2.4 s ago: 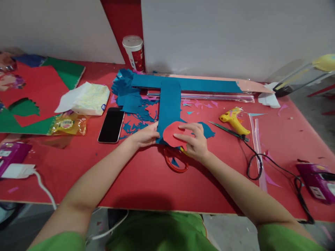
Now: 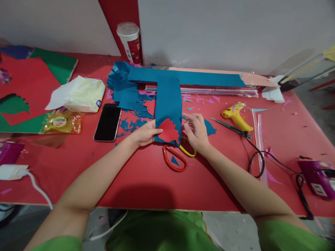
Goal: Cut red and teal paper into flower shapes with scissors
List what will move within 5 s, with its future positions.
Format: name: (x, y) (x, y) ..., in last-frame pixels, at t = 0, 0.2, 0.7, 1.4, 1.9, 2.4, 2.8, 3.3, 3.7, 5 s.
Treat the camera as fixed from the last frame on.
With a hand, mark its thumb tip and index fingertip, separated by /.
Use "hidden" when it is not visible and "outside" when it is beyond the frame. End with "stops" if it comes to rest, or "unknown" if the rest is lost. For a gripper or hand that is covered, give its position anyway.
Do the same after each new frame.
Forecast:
red paper flower template: (168, 130) (169, 131) (169, 131) (168, 132) (168, 132) (168, 132) (167, 131) (158, 129) (153, 126) (154, 129)
wide teal paper strip: (169, 107) (169, 108) (169, 108) (168, 108) (168, 109) (168, 108) (168, 108) (163, 106) (161, 105) (165, 107)
scissors with red and yellow handles: (175, 151) (175, 151) (175, 151) (175, 151) (175, 151) (175, 151) (175, 151) (170, 148) (184, 134) (206, 141)
left hand: (165, 131)/(170, 121) (167, 131)/(171, 121) (171, 130)/(172, 122) (173, 128)/(170, 130) (173, 128)/(170, 129) (173, 128)/(171, 125) (171, 127)/(170, 125) (160, 126)/(157, 125) (156, 123)/(157, 119) (157, 125)/(159, 119)
right hand: (186, 124)/(181, 115) (180, 127)/(179, 115) (176, 133)/(173, 125) (176, 134)/(172, 127) (176, 135)/(172, 127) (176, 135)/(173, 127) (173, 137)/(173, 125) (178, 155)/(170, 136) (188, 138)/(191, 130) (209, 141)/(208, 154)

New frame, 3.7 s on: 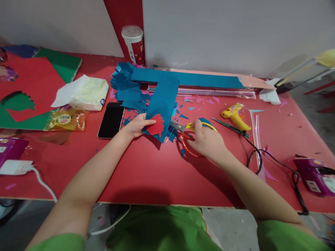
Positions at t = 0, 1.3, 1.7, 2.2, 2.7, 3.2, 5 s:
scissors with red and yellow handles: (186, 132) (207, 138) (198, 137) (195, 136) (192, 135) (192, 134) (190, 132)
right hand: (189, 136)/(192, 129) (210, 138)/(209, 151) (199, 138)/(202, 152) unknown

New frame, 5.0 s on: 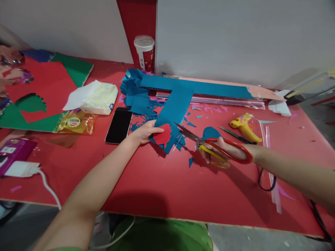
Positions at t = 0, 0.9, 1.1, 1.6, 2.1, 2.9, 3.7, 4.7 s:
scissors with red and yellow handles: (202, 142) (193, 139) (191, 139) (191, 139) (193, 141) (195, 140) (196, 138) (192, 135)

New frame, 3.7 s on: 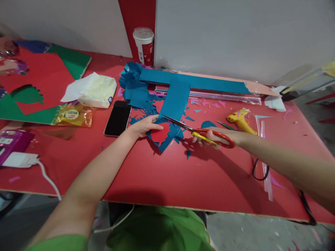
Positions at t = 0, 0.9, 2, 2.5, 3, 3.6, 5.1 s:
red paper flower template: (161, 133) (161, 133) (161, 132) (173, 134) (181, 127) (180, 127) (174, 131)
scissors with red and yellow handles: (194, 130) (190, 127) (194, 114) (207, 120) (205, 125) (199, 129) (190, 133)
small teal paper square: hidden hidden hidden (177, 127) (191, 125) (190, 123) (167, 132)
left hand: (165, 128)/(168, 120) (165, 128)/(168, 122) (166, 128)/(167, 125) (177, 128)/(181, 127) (183, 121)/(183, 119) (182, 121)/(182, 119) unknown
right hand: (201, 137)/(197, 145) (194, 135)/(198, 136) (199, 116)/(192, 127) (193, 121)/(192, 126) (196, 130)/(188, 135) (183, 133)/(192, 137) (182, 136)/(185, 138)

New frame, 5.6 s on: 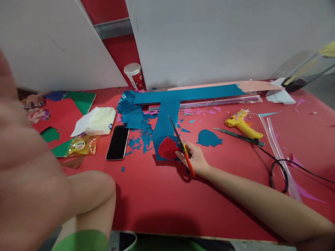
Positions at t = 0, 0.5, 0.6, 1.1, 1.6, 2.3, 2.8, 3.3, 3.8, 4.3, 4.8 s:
red paper flower template: (168, 149) (169, 144) (169, 144) (171, 142) (173, 141) (174, 139) (174, 137) (169, 127) (166, 111) (175, 117) (182, 115)
scissors with red and yellow handles: (182, 146) (185, 144) (185, 143) (187, 141) (192, 141) (193, 140) (194, 139) (192, 136) (191, 135) (201, 138) (206, 137)
small teal paper square: (160, 151) (162, 145) (163, 145) (178, 137) (182, 137) (183, 135) (184, 133) (178, 123) (173, 103) (181, 105) (186, 105)
right hand: (176, 152)/(181, 153) (176, 148)/(181, 149) (176, 147)/(179, 148) (175, 147)/(180, 146) (178, 144)/(186, 147) (180, 142)/(186, 146) (181, 142)/(188, 146) (181, 143)/(184, 140) (193, 140)/(182, 142) (194, 146)/(191, 150) (199, 144)/(190, 145)

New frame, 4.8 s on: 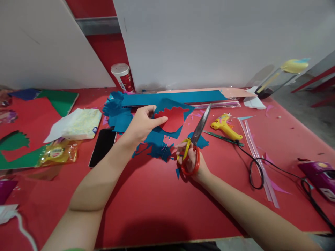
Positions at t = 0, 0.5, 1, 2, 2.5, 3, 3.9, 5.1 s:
red paper flower template: (171, 119) (184, 134) (183, 136) (161, 104) (168, 112) (172, 116) stops
scissors with red and yellow handles: (194, 140) (201, 138) (202, 139) (191, 139) (186, 145) (187, 147) (189, 145) (189, 144)
small teal paper square: (175, 109) (183, 126) (181, 130) (158, 96) (167, 100) (171, 103) (169, 104) (168, 102)
left hand: (170, 119)/(162, 116) (183, 134)/(177, 135) (183, 135)/(181, 132) (157, 106)/(153, 101) (162, 111)/(159, 110) (166, 114)/(163, 115) stops
right hand: (188, 147)/(179, 148) (189, 140)/(192, 144) (185, 142)/(192, 147) (196, 156)/(178, 143) (192, 158)/(174, 150) (196, 157)/(175, 154) (196, 155)/(177, 154) (195, 155)/(180, 158)

